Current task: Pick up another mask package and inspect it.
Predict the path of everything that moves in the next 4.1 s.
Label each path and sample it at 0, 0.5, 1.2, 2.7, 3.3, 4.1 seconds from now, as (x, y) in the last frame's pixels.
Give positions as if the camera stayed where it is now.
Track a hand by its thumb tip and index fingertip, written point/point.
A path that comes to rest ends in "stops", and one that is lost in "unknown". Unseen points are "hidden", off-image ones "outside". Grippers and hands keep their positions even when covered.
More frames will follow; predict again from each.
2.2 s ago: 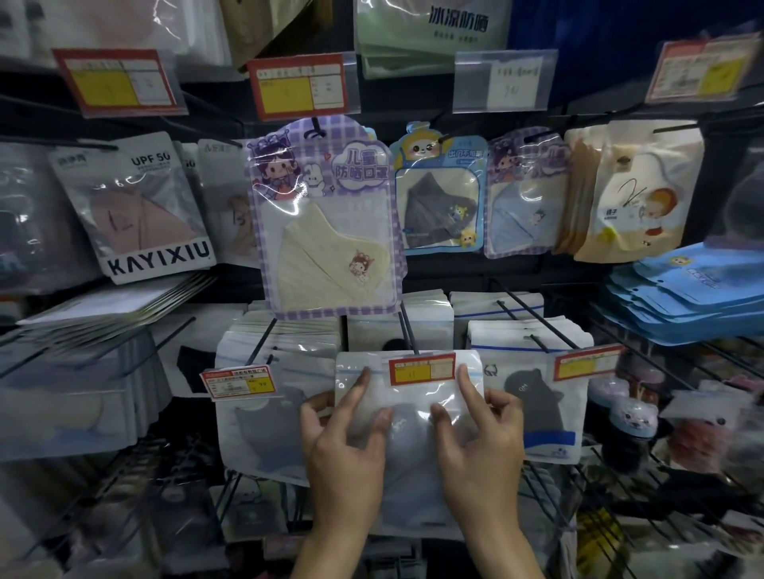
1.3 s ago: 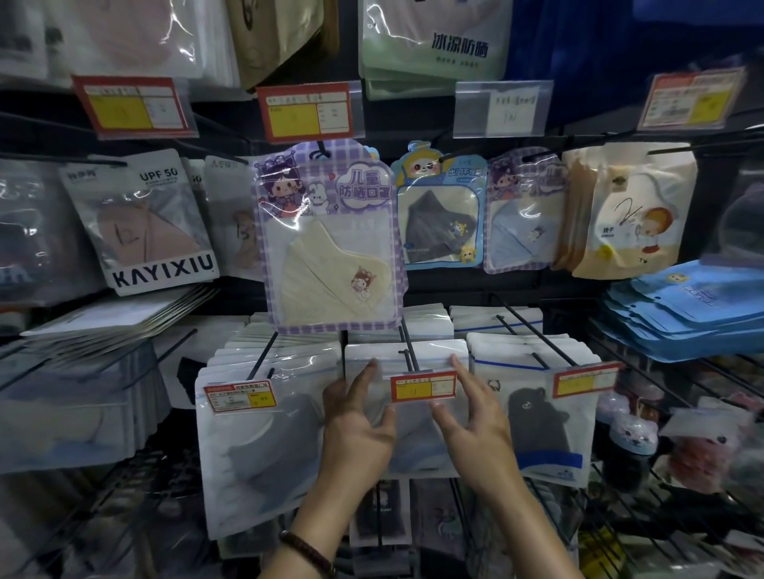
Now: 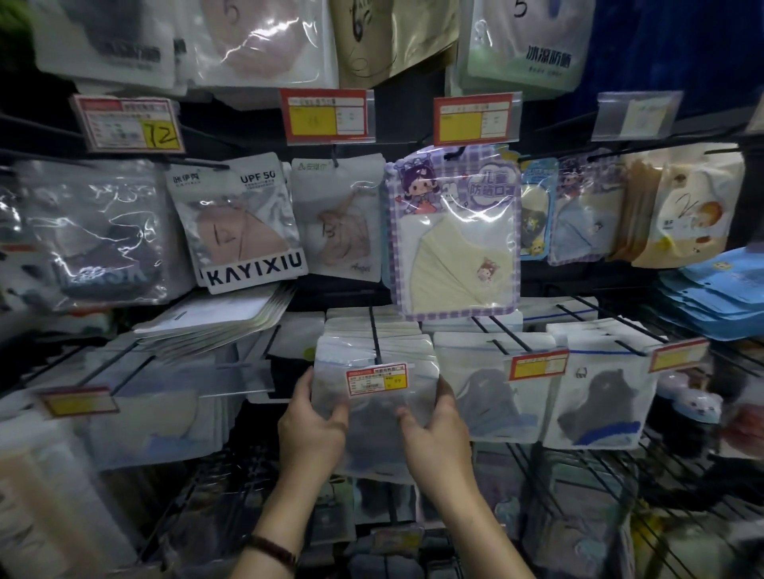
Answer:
white pouch with gray mask: (375, 420) (369, 440) (411, 506) (515, 435) (505, 434) (488, 399)
left hand: (349, 394)/(321, 363) (320, 395)/(310, 392) (355, 452)/(341, 444) (463, 407)/(477, 375) (473, 386)/(477, 358) (429, 408)/(432, 396)
right hand: (401, 404)/(440, 370) (423, 404)/(430, 383) (478, 453)/(493, 428) (560, 409)/(580, 379) (532, 403)/(551, 369) (473, 420)/(481, 390)

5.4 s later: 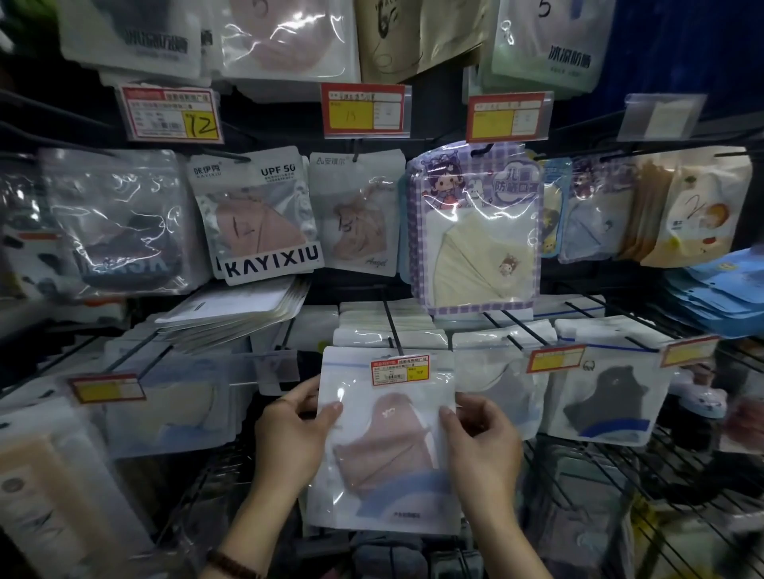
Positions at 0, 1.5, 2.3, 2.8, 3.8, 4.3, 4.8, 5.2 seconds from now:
white pouch with pink mask: (386, 441) (535, 433) (518, 422) (507, 401) (505, 394) stops
white pouch with lavender-gray mask: hidden (408, 395) (408, 395) (408, 395) (400, 398) (396, 412) (401, 465) (396, 508)
left hand: (337, 404)/(331, 376) (487, 406)/(470, 369) (475, 393)/(472, 363) (481, 395)/(470, 349) (391, 381)/(349, 350) (371, 381)/(340, 366) (346, 406)/(354, 398) (333, 489)/(330, 472)
right hand: (446, 410)/(451, 404) (584, 408)/(589, 393) (562, 392)/(569, 363) (521, 401)/(551, 370) (417, 386)/(437, 367) (436, 387)/(435, 385) (452, 420)/(446, 415) (446, 536)/(445, 507)

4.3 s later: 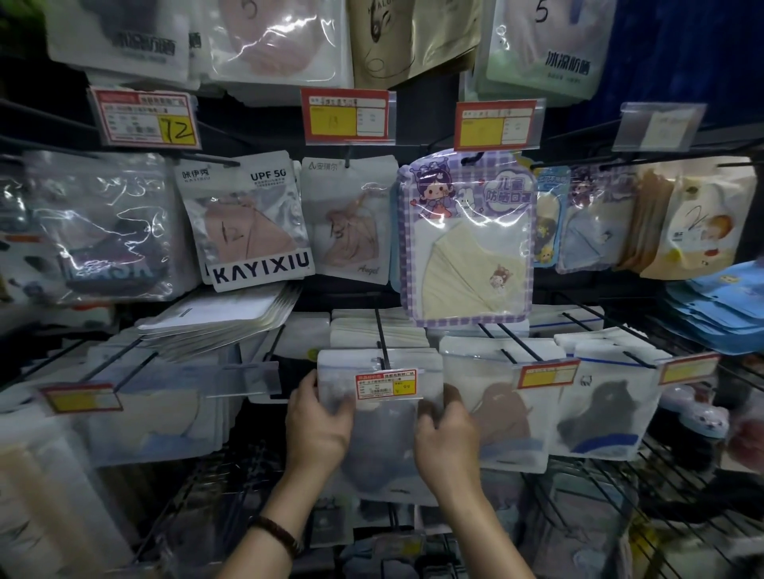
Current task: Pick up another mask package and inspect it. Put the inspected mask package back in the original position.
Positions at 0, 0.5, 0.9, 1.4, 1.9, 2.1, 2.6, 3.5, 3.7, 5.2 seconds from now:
white pouch with lavender-gray mask: (382, 427) (384, 485) (380, 528) (405, 562) (436, 570) (449, 561) (510, 550) (523, 540) (524, 531) (541, 485)
left hand: (359, 393)/(329, 376) (331, 419)/(340, 411) (316, 505)/(313, 487) (328, 497)/(334, 488) (355, 500)/(351, 515) (370, 493)/(362, 512) (426, 489)/(435, 514) (438, 474)/(437, 497) (441, 466)/(438, 489) (498, 394)/(500, 401)
right hand: (425, 401)/(424, 398) (440, 436)/(434, 431) (430, 560)/(432, 527) (429, 578)/(439, 532) (466, 561)/(477, 536) (482, 550)/(490, 529) (526, 544)/(547, 507) (539, 527)/(546, 518) (542, 521)/(548, 513) (567, 403)/(560, 396)

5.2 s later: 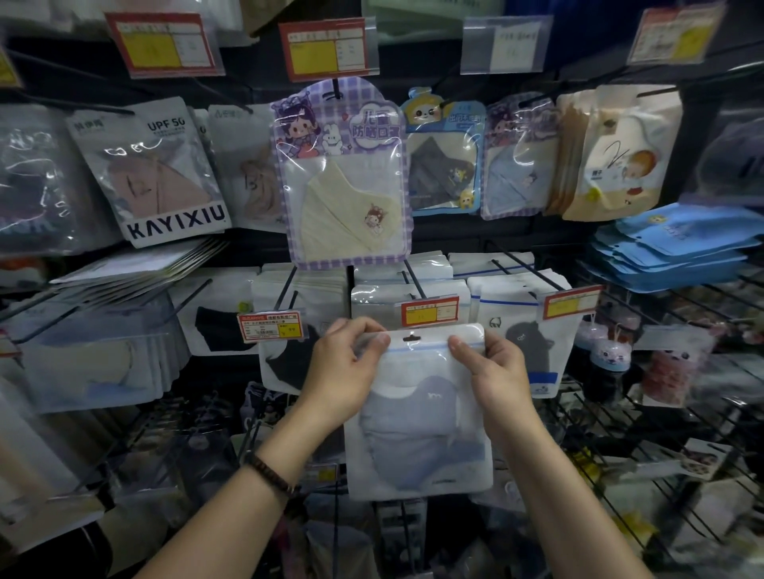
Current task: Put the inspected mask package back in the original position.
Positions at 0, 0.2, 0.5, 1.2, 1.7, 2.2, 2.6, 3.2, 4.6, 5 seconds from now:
white pouch with lavender-gray mask: (418, 412) (421, 399) (425, 381) (417, 353) stops
purple checked children's package with cream mask: (343, 175) (343, 175) (343, 175) (343, 175) (343, 175) (345, 185) (340, 186) (333, 172) (587, 177) (599, 163)
left hand: (384, 332)/(387, 339) (391, 322)/(396, 329) (392, 311)/(398, 313) (386, 300)/(385, 303) (383, 341)/(356, 316) (300, 169)/(279, 159) (318, 170)/(289, 158) (282, 147)/(259, 139) (577, 154)/(548, 92) (593, 132)/(570, 61)
right hand: (453, 339)/(448, 333) (456, 330)/(452, 326) (459, 318)/(452, 312) (446, 312)/(464, 291) (486, 330)/(470, 281) (402, 189)/(420, 164) (361, 165)/(372, 153) (385, 141)/(389, 119) (661, 152)/(673, 127) (668, 134)/(685, 102)

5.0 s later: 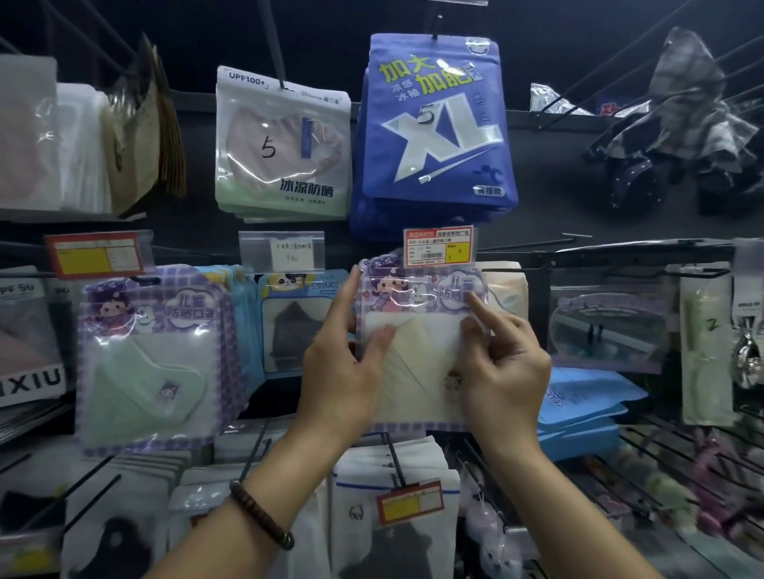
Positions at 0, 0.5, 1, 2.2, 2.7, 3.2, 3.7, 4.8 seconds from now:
purple checked children's package with cream mask: (420, 343) (407, 336) (402, 330) (397, 330) (397, 330) (397, 330) (397, 330) hidden
purple checked children's package with green mask: (150, 361) (150, 361) (150, 361) (120, 366) (101, 377) (122, 405) (285, 397) (416, 341)
left hand: (392, 321)/(357, 262) (377, 319)/(349, 270) (339, 359)/(337, 353) (82, 359)/(67, 322) (44, 360)/(33, 328) (71, 390)/(43, 337) (236, 359)/(211, 318) (377, 304)/(351, 263)
right hand: (471, 320)/(475, 295) (427, 326)/(443, 291) (366, 342)/(384, 307) (114, 366)/(163, 333) (153, 349)/(188, 308) (184, 350)/(205, 316) (340, 346)/(356, 325) (468, 291)/(468, 285)

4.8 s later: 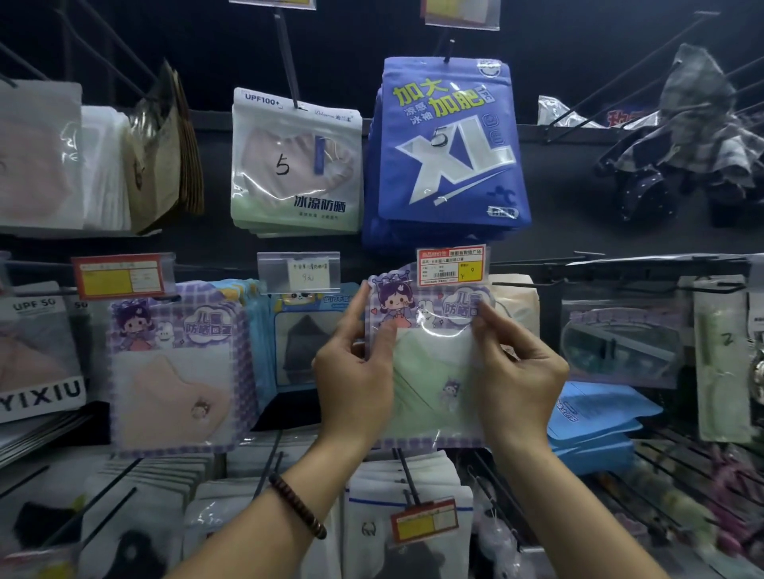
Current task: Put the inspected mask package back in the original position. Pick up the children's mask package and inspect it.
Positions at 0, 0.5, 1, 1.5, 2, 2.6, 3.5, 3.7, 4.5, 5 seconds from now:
purple checked children's package with pink mask: (171, 371) (171, 371) (171, 371) (171, 371) (171, 371) (170, 370) (134, 394) (157, 412) (376, 390) (428, 368)
left hand: (391, 322)/(365, 281) (377, 304)/(375, 293) (375, 303)/(367, 304) (371, 323)/(361, 319) (231, 398)/(227, 394) (137, 386)/(112, 347) (70, 388)/(56, 361) (108, 406)/(83, 358) (329, 353)/(311, 328) (385, 333)/(354, 295)
right hand: (482, 309)/(481, 303) (478, 316)/(483, 299) (462, 329)/(470, 299) (412, 361)/(451, 312) (269, 380)/(287, 352) (150, 383)/(207, 353) (172, 386)/(207, 336) (206, 382)/(227, 333) (427, 366)/(444, 330) (483, 351)/(498, 315)

